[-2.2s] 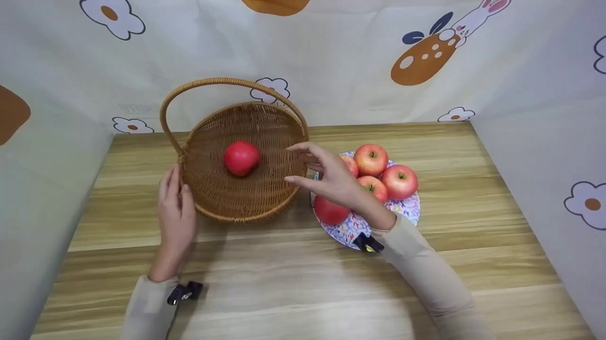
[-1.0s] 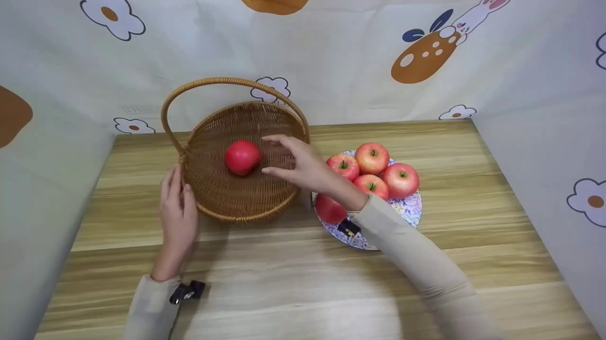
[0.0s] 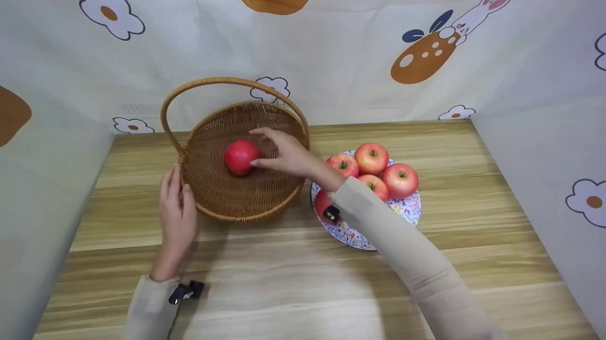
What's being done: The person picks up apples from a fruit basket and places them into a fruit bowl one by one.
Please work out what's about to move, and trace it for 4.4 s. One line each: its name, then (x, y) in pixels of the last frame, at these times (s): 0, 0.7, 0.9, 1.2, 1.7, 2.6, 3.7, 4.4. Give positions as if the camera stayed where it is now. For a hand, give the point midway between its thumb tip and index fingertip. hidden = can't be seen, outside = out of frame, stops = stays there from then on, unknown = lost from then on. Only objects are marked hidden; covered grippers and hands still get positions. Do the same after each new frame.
right hand: (247, 150) (242, 148) (240, 148) (238, 149) (234, 153) (235, 161) (236, 167) (234, 169)

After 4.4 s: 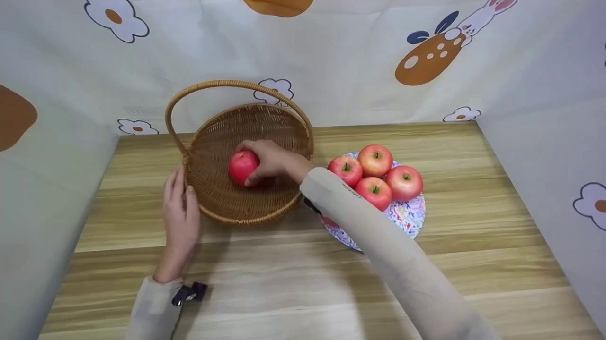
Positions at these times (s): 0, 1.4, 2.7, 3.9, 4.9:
red apple: (246, 168) (246, 165) (251, 171) (267, 179) (281, 190)
right hand: (237, 171) (237, 168) (243, 174) (258, 182) (273, 196)

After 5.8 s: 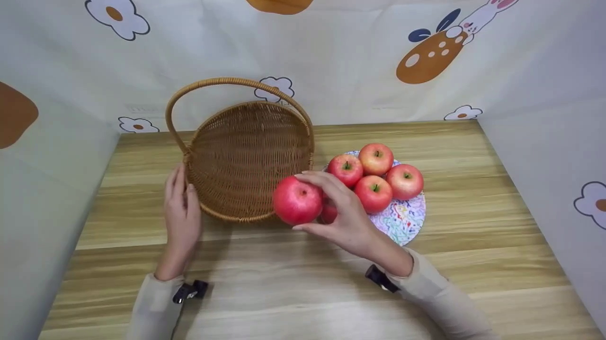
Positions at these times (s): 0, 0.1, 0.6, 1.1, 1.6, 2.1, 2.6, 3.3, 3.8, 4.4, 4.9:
red apple: (297, 200) (300, 201) (314, 204) (326, 204) (337, 205) (347, 209) (353, 213) (358, 219) (362, 223) (365, 227) (366, 230)
right hand: (290, 205) (293, 206) (307, 210) (320, 211) (331, 211) (342, 215) (347, 218) (353, 223) (355, 228) (360, 232) (360, 235)

